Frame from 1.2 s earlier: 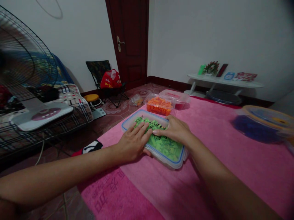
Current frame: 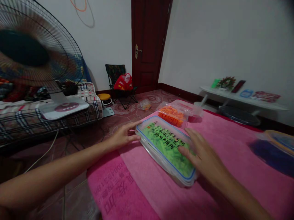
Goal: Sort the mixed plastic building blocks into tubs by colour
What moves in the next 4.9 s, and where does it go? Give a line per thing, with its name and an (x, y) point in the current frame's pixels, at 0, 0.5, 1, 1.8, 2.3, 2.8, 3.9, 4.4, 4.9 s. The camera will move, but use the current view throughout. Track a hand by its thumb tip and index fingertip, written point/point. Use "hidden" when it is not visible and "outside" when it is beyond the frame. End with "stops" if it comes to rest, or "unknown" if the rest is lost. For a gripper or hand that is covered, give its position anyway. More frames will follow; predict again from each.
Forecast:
clear blue-rimmed lid with black writing: (165, 145) (167, 141) (166, 142) (166, 141) (166, 141) (167, 132) (196, 148) (182, 146) (173, 144)
left hand: (141, 140)/(144, 123) (138, 137)/(145, 130) (135, 139)/(141, 136) (136, 143)/(142, 140) (138, 138)/(142, 136) (145, 122)/(148, 121) (186, 162)/(187, 160) (158, 145)/(159, 142) unknown
right hand: (180, 149)/(183, 131) (174, 178)/(171, 155) (176, 178)/(171, 159) (180, 178)/(171, 161) (184, 176)/(175, 158) (192, 154)/(184, 140) unknown

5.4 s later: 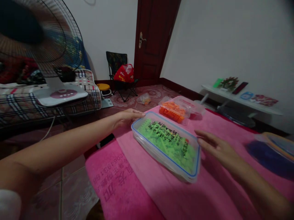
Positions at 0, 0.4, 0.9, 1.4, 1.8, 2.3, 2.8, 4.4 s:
clear blue-rimmed lid with black writing: (166, 140) (169, 142) (169, 143) (174, 145) (170, 143) (169, 143) (169, 143) (172, 144)
left hand: (147, 117)/(148, 118) (149, 121)/(150, 120) (149, 123)/(150, 115) (151, 157)/(167, 134) (164, 165)/(165, 134) (165, 170)/(169, 139) (174, 173)/(176, 149) (148, 138)/(146, 120)
right hand: (197, 138)/(194, 131) (198, 157)/(197, 137) (195, 159)/(197, 137) (185, 147)/(183, 133) (170, 138)/(176, 131) (172, 137)/(178, 129) (176, 134)/(179, 131) (193, 142)/(189, 142)

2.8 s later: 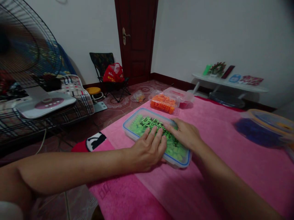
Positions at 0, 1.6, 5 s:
clear blue-rimmed lid with black writing: (157, 133) (160, 134) (146, 134)
clear tub of green blocks: (157, 139) (159, 140) (147, 141)
left hand: (166, 160)/(165, 138) (137, 132)/(134, 115) (220, 160)/(213, 143)
right hand: (165, 124)/(169, 121) (181, 128)/(179, 130) unknown

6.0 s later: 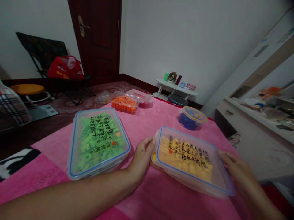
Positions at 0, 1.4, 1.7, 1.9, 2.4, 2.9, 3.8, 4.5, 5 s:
clear blue-rimmed lid with black writing: (191, 157) (186, 158) (186, 158) (186, 158) (185, 158) (187, 157) (186, 157) (188, 157) (183, 150)
clear tub of yellow blocks: (185, 164) (184, 165) (184, 165) (184, 165) (184, 165) (185, 166) (187, 166) (189, 166) (181, 156)
left hand: (158, 140)/(161, 138) (159, 147)/(155, 136) (160, 152)/(156, 136) (160, 153)/(153, 135) (159, 153)/(155, 142) (182, 179)/(185, 158) (184, 178)/(187, 159) (183, 180)/(188, 162) (163, 148)/(174, 141)
right hand: (217, 151)/(217, 154) (207, 153)/(203, 151) (207, 153)/(206, 147) (207, 154)/(206, 146) (203, 153)/(202, 148) (205, 153)/(205, 149) (207, 186)/(202, 151) (213, 198)/(203, 169) (200, 150)/(202, 158)

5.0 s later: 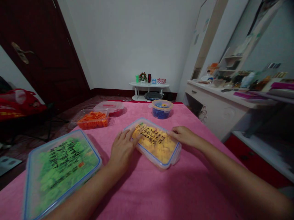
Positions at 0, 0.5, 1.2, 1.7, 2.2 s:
clear blue-rimmed lid with black writing: (153, 140) (144, 145) (137, 144) (134, 147) (138, 147)
clear tub of yellow blocks: (153, 146) (145, 152) (143, 150) (145, 153) (148, 153)
left hand: (134, 146)/(143, 136) (133, 138)/(129, 131) (125, 140)/(122, 133) (124, 144)/(123, 133) (128, 150)/(124, 133)
right hand: (166, 134)/(171, 139) (166, 139)/(164, 144) (154, 129)/(153, 136) (152, 132)/(157, 139) (153, 138)/(150, 131)

